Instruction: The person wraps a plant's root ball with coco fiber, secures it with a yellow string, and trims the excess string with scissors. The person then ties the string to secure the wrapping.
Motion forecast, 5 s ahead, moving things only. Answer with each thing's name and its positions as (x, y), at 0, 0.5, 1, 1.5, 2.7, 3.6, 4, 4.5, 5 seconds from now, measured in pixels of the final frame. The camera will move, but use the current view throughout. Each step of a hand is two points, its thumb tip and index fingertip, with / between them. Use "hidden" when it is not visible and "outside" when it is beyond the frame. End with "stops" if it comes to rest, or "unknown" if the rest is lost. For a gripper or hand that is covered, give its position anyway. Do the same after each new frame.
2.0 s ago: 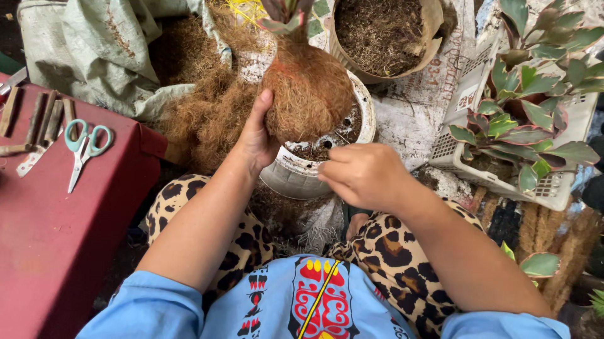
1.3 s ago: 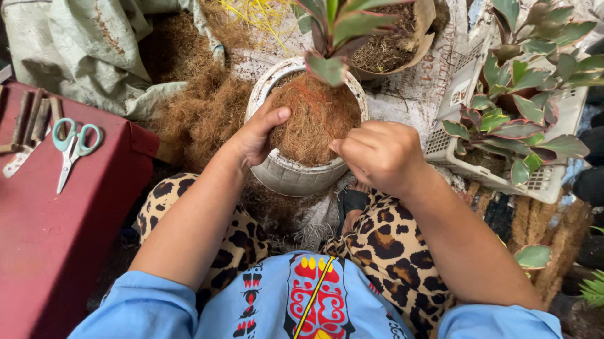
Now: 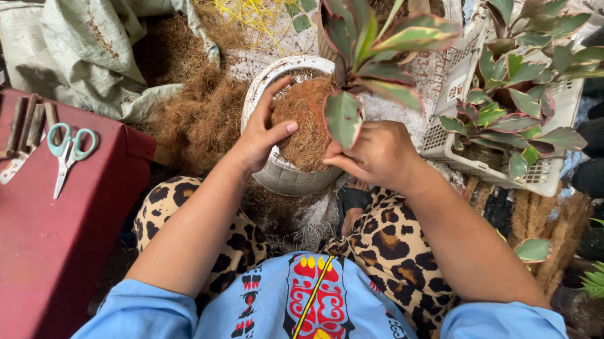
variegated plant with coco fiber root ball: (311, 118) (324, 122) (329, 133) (329, 137) (301, 112) (286, 103) (279, 110) (298, 146) (303, 152)
left hand: (294, 130)/(290, 80) (315, 153)/(311, 90) (292, 145)/(300, 99) (277, 150)/(309, 111) (286, 96)/(284, 74) (243, 93)/(267, 58) (233, 93)/(270, 60) (261, 125)/(310, 102) (298, 127)/(313, 99)
right hand: (326, 161)/(336, 154) (325, 156)/(333, 149) (364, 100)/(383, 104) (366, 103)/(362, 100) (350, 97)/(349, 102) (345, 111)/(368, 126) (334, 130)/(352, 139) (341, 124)/(340, 119) (325, 110)/(327, 105)

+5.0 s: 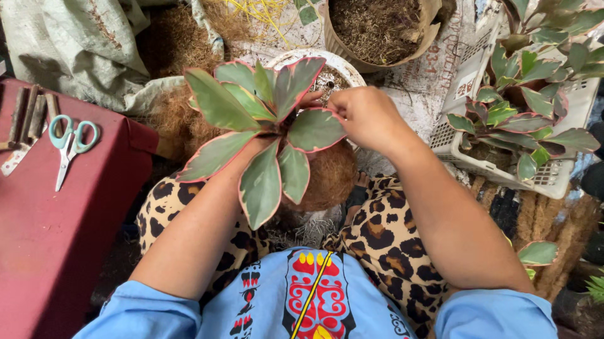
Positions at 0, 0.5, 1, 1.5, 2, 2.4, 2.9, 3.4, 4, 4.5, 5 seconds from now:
variegated plant with coco fiber root ball: (307, 162) (283, 135) (264, 127) (255, 119) (233, 101) (250, 99) (272, 134) (299, 142) (312, 129) (313, 124) (312, 120)
left hand: (302, 137)/(317, 107) (287, 131)/(285, 113) (250, 107)/(254, 106) (216, 93)/(230, 88) (185, 80)/(214, 77) (198, 70)/(240, 66) (256, 113)/(292, 94) (296, 135)/(322, 108) (314, 120)/(309, 104) (320, 131)/(308, 97) (331, 118)/(327, 97)
right hand: (330, 117)/(332, 112) (296, 140)/(295, 132) (259, 214)/(256, 207) (246, 253)/(252, 254) (285, 213)/(296, 227) (310, 160)/(320, 169) (350, 109)/(355, 119) (354, 112)/(358, 129) (322, 102)/(329, 98) (311, 105)/(312, 98) (328, 96)/(327, 86)

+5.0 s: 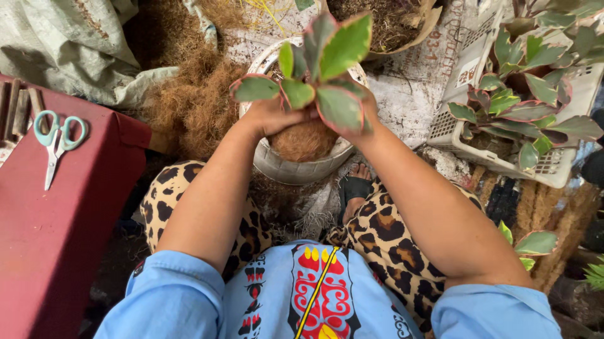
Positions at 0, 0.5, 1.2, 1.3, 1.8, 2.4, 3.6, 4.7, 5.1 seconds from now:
variegated plant with coco fiber root ball: (302, 118) (292, 92) (284, 85) (282, 83) (296, 96) (295, 124) (305, 113) (301, 112) (293, 95)
left hand: (320, 116)/(316, 94) (284, 64)/(276, 55) (254, 55)/(260, 54) (245, 53)/(260, 55) (249, 72)/(287, 52) (272, 89)/(299, 65) (315, 108)/(293, 75) (300, 86)/(297, 69) (275, 56)/(267, 44)
right hand: (317, 94)/(316, 84) (312, 185)/(317, 195) (314, 184)/(322, 198) (326, 165)/(336, 185) (356, 103)/(361, 126) (376, 74)/(376, 95) (328, 95)/(322, 85) (316, 116)/(320, 117) (286, 203)/(284, 197)

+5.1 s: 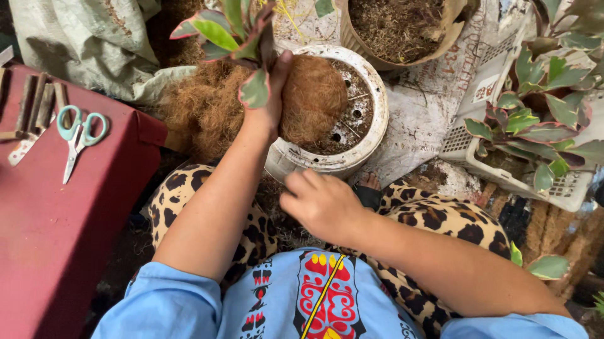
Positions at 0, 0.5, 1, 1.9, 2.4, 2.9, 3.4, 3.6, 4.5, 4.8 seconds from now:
variegated plant with coco fiber root ball: (304, 97) (289, 77) (283, 72) (293, 139) (299, 144) (308, 122) (308, 123) (309, 120) (300, 101) (295, 100)
left hand: (288, 57)/(280, 44) (245, 31)/(271, 38) (222, 21)/(279, 28) (285, 130)/(287, 81) (305, 141)/(317, 94) (313, 115)/(299, 99) (316, 134)/(320, 103) (323, 126)/(326, 93) (280, 62)/(276, 61) (263, 59)/(272, 58)
right hand: (290, 208)/(288, 202) (319, 191)/(327, 208) (336, 153)/(348, 166) (376, 113)/(376, 127) (353, 131)/(348, 142) (333, 103)/(329, 89) (310, 112)/(309, 92) (314, 101)/(318, 79) (281, 214)/(283, 208) (300, 221)/(310, 223)

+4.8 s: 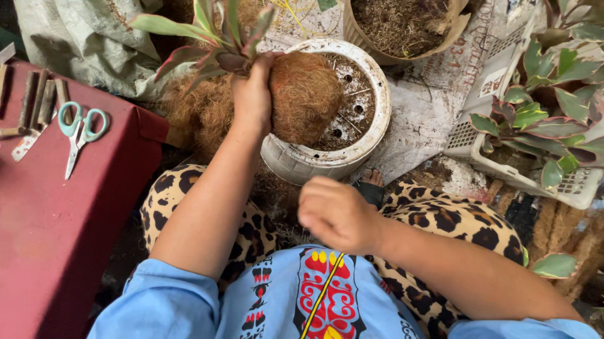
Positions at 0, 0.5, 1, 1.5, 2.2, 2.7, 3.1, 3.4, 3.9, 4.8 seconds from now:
variegated plant with coco fiber root ball: (298, 96) (290, 84) (309, 114) (307, 134) (318, 126) (315, 127) (314, 121) (314, 95) (306, 81) (308, 87)
left hand: (266, 54)/(276, 54) (245, 43)/(272, 41) (277, 81)/(310, 69) (301, 114)/(319, 99) (324, 114)/(314, 102) (325, 138)/(327, 92) (338, 118)/(333, 80) (320, 74)/(302, 61) (282, 50)/(283, 50) (256, 55)/(302, 36)
right hand: (303, 219)/(314, 221) (346, 153)/(357, 164) (371, 109)/(364, 112) (380, 91)/(381, 103) (329, 108)/(328, 98) (332, 104)/(332, 93) (346, 111)/(349, 112) (322, 152)/(322, 168) (298, 224)/(300, 217) (378, 98)/(385, 120)

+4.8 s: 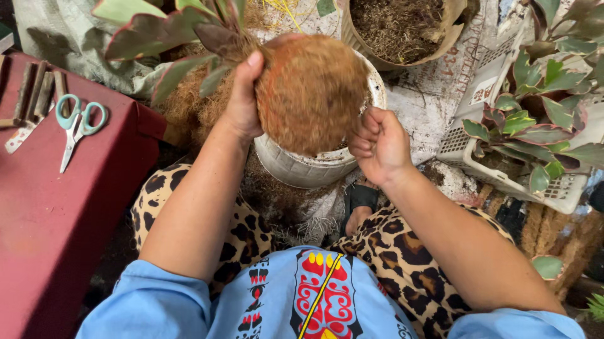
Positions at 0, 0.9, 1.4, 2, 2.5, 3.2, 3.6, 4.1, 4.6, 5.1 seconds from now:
variegated plant with coco fiber root ball: (306, 92) (308, 139) (314, 150) (316, 151) (317, 122) (309, 92) (301, 83) (298, 84) (305, 108) (310, 160)
left hand: (255, 59)/(300, 42) (296, 137)/(303, 85) (306, 156)/(323, 109) (315, 167)/(328, 138) (332, 120)/(327, 100) (282, 67)/(281, 65) (262, 56)/(284, 62) (257, 50)/(273, 50) (261, 80)/(303, 58) (300, 158)/(317, 111)
right hand: (373, 105)/(380, 127) (364, 120)/(359, 130) (387, 80)/(392, 100) (337, 112)/(329, 95) (340, 102)/(334, 88) (293, 229)/(291, 222) (293, 234)/(302, 235) (344, 238)/(355, 250) (361, 131)/(369, 147) (394, 94)/(396, 109)

